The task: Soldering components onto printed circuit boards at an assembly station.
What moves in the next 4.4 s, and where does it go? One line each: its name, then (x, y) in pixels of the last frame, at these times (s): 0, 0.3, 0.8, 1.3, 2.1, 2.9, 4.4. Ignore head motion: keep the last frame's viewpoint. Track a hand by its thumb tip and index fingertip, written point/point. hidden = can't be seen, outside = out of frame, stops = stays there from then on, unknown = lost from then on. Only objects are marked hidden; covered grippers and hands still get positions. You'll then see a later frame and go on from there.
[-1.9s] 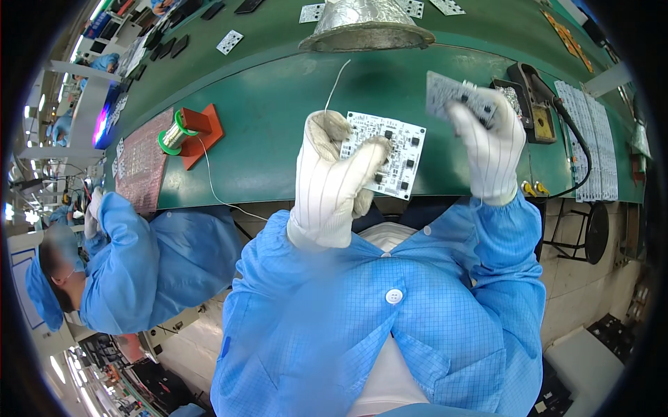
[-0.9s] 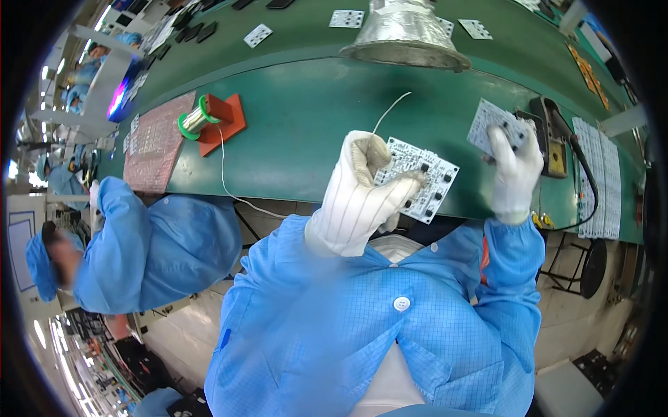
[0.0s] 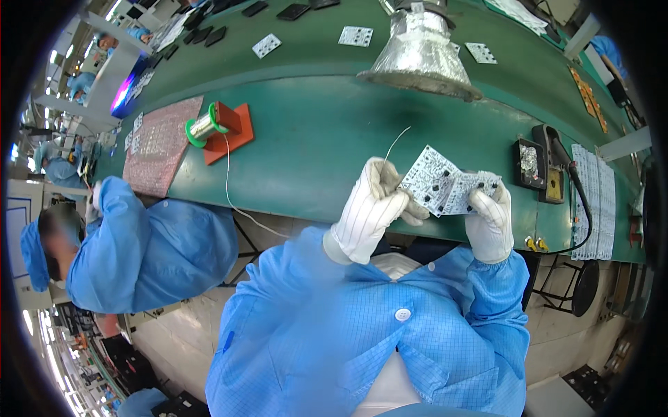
small white circuit board: (430, 179) (454, 180) (595, 107) (530, 62) hidden hidden hidden
small white circuit board: (469, 193) (479, 192) (597, 107) (532, 61) hidden hidden (523, 55)
thin silver solder wire: (391, 146) (422, 145) (497, 181) (474, 151) (483, 154) (479, 152) (483, 142)
left hand: (400, 197)/(400, 185) (428, 189)/(420, 177) (461, 195)/(460, 177) (464, 180)/(456, 166) (464, 184)/(459, 170) (467, 181)/(458, 168) (469, 175)/(466, 158)
right hand: (469, 194)/(464, 182) (482, 184)/(480, 176) (557, 83)/(559, 85) (526, 52)/(525, 51) (523, 48)/(524, 52) (516, 43)/(518, 47) (563, 159)/(575, 134)

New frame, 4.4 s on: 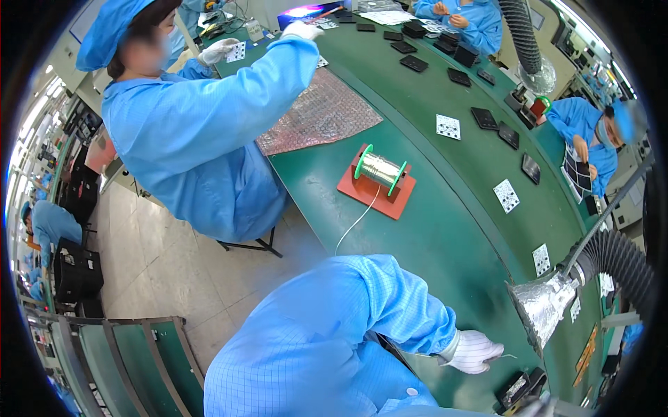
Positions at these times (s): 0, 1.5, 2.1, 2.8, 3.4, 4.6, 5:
long white circuit board panel: hidden (588, 346) (588, 346) (587, 345) (591, 361) (490, 336) (488, 336)
left hand: (480, 366)/(489, 354) (484, 353)/(491, 352) unknown
right hand: (533, 399)/(552, 391) outside/(568, 410) (580, 365)/(578, 370) (579, 353)/(577, 354) (601, 371)/(601, 368) (577, 375)/(578, 378) (574, 369)/(577, 374)

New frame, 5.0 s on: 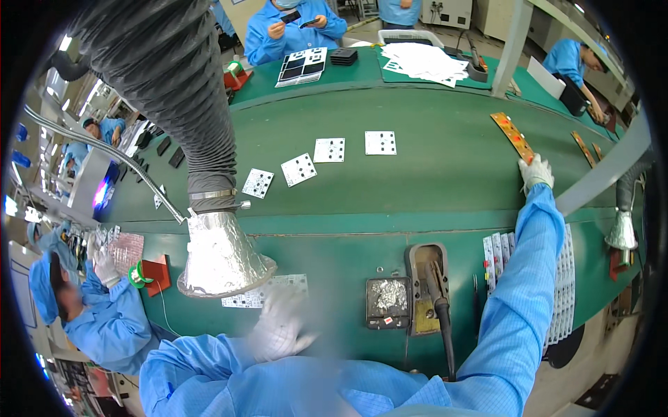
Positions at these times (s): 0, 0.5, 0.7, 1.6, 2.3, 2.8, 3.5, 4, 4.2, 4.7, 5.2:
long white circuit board panel: (265, 292) (265, 292) (265, 292) (265, 292) (232, 303) (244, 342) (159, 321) (249, 317) (307, 299) (319, 281) (298, 277)
long white circuit board panel: (514, 139) (526, 144) (512, 168) (253, 333) (319, 321) (262, 311) (251, 314) (207, 320) (207, 320) (273, 329) (252, 363)
thin silver solder wire: hidden hidden (316, 312) hidden (211, 342) hidden hidden hidden (220, 348) (253, 336) (205, 303)
left hand: (315, 335)/(300, 321) (320, 333)/(305, 319) (315, 331)/(303, 312) (250, 368)/(233, 360) (218, 314)/(207, 306) (221, 369)/(217, 361) (165, 344)/(159, 351) (225, 351)/(218, 348) (208, 323)/(198, 319) (256, 311)/(236, 299) (226, 332)/(221, 322)
right hand: (522, 161)/(536, 158) (534, 139)/(538, 145) (544, 139)/(550, 142) (262, 377)/(278, 343) (308, 356)/(308, 342) (277, 362)/(265, 354) (284, 346)/(281, 336) (245, 363)/(249, 344) (275, 359)/(278, 346) (313, 331)/(320, 315) (296, 339)/(298, 322)

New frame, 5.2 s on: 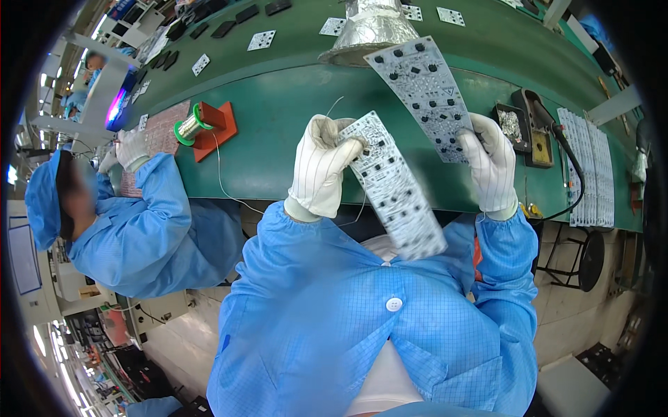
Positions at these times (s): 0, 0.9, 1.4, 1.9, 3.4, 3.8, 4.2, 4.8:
long white circuit board panel: (426, 100) (427, 122) (386, 113) (397, 134) (447, 138) (422, 153) (377, 142) (381, 159)
long white circuit board panel: (392, 186) (337, 164) (362, 179) (335, 169) (305, 122) stops
small white circuit board: hidden hidden hidden hidden hidden hidden (438, 154) (472, 146)
thin silver solder wire: (333, 106) (265, 98) (300, 94) (262, 82) hidden (367, 128) (357, 110) (353, 115)
left hand: (361, 142)/(347, 136) (293, 110)/(292, 115) (324, 115)/(315, 119) (299, 117)/(296, 109) (336, 134)/(308, 118) (382, 164)/(351, 147) (384, 144)/(337, 140) (380, 160)/(343, 148)
right hand: (462, 134)/(459, 118) (453, 151)/(448, 137) (436, 134)/(429, 118) (458, 132)/(447, 117) (441, 158)/(438, 138) (466, 161)/(462, 147) (444, 157)/(448, 142) (456, 163)/(464, 139)

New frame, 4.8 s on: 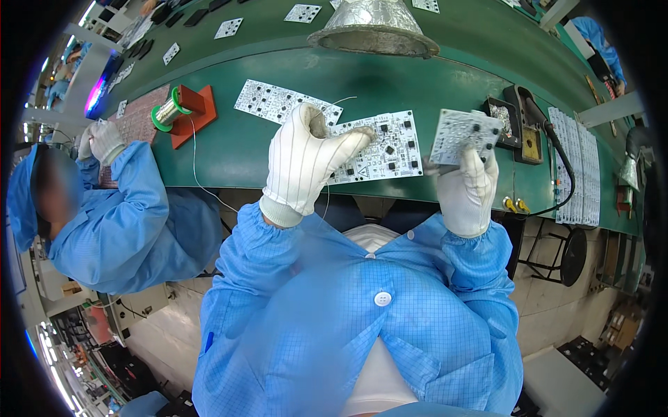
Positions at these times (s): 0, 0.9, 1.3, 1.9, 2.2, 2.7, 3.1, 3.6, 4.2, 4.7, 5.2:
long white circuit board panel: (371, 148) (381, 166) (386, 177) (359, 150) (359, 154) (357, 144) (369, 137) (363, 147) (374, 141) (383, 147) (361, 165)
small white circuit board: (466, 139) (469, 162) (476, 117) (443, 133) (442, 135) (438, 127) (481, 38) hidden hidden hidden (440, 28)
thin silver solder wire: (341, 100) (353, 109) (356, 122) (319, 114) (321, 115) (312, 109) (319, 96) (316, 98) (308, 102) (353, 123) (338, 107)
left hand: (368, 148)/(329, 135) (373, 159)/(347, 143) (382, 163)/(334, 152) (319, 147)/(325, 128) (320, 148)/(325, 128) (317, 150)/(314, 145) (322, 146)/(312, 136) (319, 148)/(313, 138) (332, 176)/(334, 159) (356, 160)/(347, 150) (361, 169)/(357, 146)
right hand: (449, 155)/(457, 131) (465, 152)/(454, 143) (464, 145)/(465, 125) (478, 143)/(452, 131) (479, 149)/(450, 131) (478, 140)/(453, 122) (497, 55)/(483, 52) (426, 121)/(406, 125) (439, 130)/(421, 128) (406, 154)/(401, 147) (427, 153)/(420, 138)

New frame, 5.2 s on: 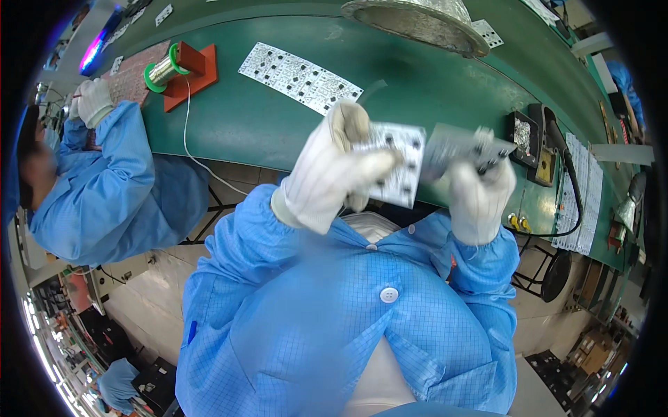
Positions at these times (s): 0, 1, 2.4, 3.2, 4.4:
long white circuit board panel: (388, 164) (392, 139) hidden outside outside
long white circuit board panel: (300, 79) (300, 79) (300, 79) (349, 127) (392, 142)
small white circuit board: (470, 152) (461, 132) (510, 47) (510, 47) hidden
thin silver solder wire: (371, 91) (361, 76) (248, 50) (252, 62) (376, 94)
left hand: (384, 166)/(386, 140) (384, 140)/(379, 116) outside (280, 114)/(292, 98) (364, 171)/(391, 150)
right hand: (455, 160)/(451, 142) (453, 141)/(436, 132) (530, 48)/(543, 47) (437, 156)/(439, 131) (480, 184)/(464, 161)

